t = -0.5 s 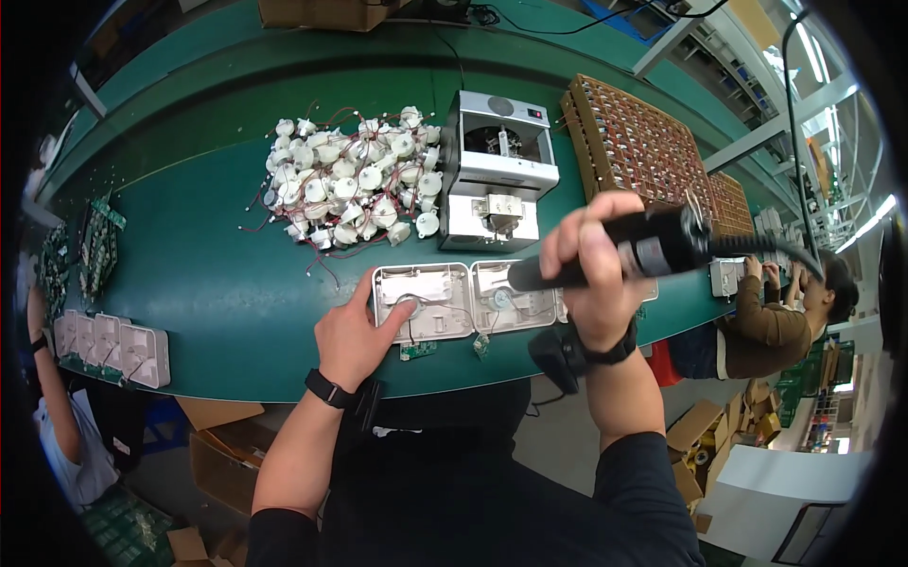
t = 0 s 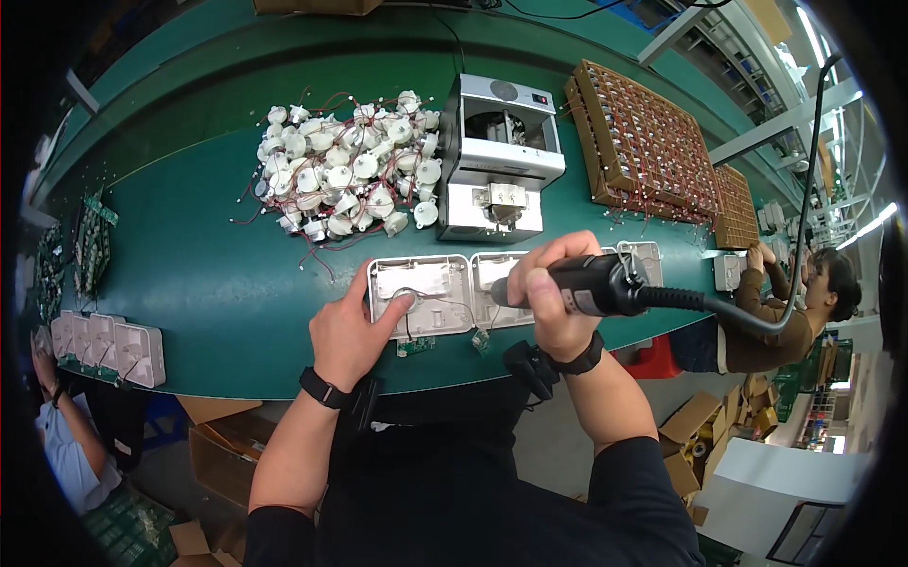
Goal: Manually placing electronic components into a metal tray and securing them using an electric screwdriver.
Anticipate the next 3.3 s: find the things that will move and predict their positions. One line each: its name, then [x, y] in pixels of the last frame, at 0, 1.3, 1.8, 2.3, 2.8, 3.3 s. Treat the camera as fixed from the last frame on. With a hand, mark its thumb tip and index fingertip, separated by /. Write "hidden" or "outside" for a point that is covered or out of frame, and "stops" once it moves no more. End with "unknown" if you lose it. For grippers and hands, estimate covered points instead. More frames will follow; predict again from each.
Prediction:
black electric screwdriver: [576, 285] [530, 301] [642, 212] [557, 293] [482, 284] [571, 366]
left hand: [408, 301]/[371, 264] [440, 297]/[399, 260] [449, 305]/[399, 256] [445, 305]/[399, 258] [446, 309]/[401, 260] [433, 357]/[420, 313]
right hand: [522, 276]/[544, 257] [468, 295]/[491, 267] [606, 176]/[615, 155] [516, 283]/[530, 242] [427, 287]/[452, 254] [607, 396]/[593, 318]

